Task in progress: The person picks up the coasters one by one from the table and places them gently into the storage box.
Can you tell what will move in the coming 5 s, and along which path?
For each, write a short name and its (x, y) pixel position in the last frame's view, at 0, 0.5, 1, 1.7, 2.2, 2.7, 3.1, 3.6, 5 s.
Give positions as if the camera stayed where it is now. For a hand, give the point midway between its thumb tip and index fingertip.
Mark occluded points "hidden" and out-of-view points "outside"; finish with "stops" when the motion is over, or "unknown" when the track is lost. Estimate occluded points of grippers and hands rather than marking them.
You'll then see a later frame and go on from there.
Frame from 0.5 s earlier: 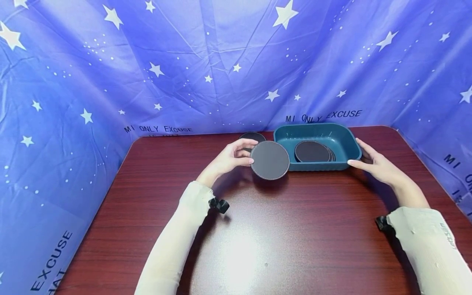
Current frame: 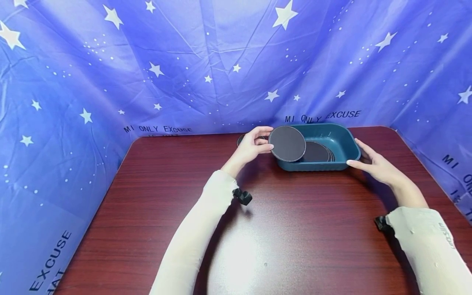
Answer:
round black coaster: (287, 143) (304, 144) (309, 148) (309, 152) stops
left hand: (277, 138) (297, 136) (305, 140) (305, 143) (308, 137) (289, 125) (264, 123) (248, 131) (246, 139)

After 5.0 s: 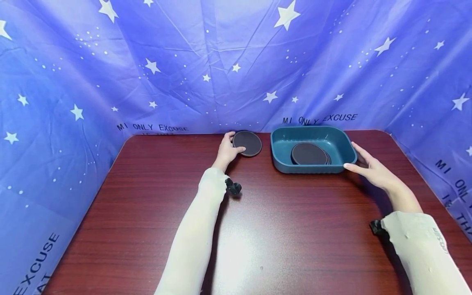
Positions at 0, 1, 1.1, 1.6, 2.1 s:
round black coaster: (247, 143) (250, 131) (253, 129) (270, 131) (291, 140)
left hand: (243, 140) (241, 127) (243, 126) (260, 125) (282, 132)

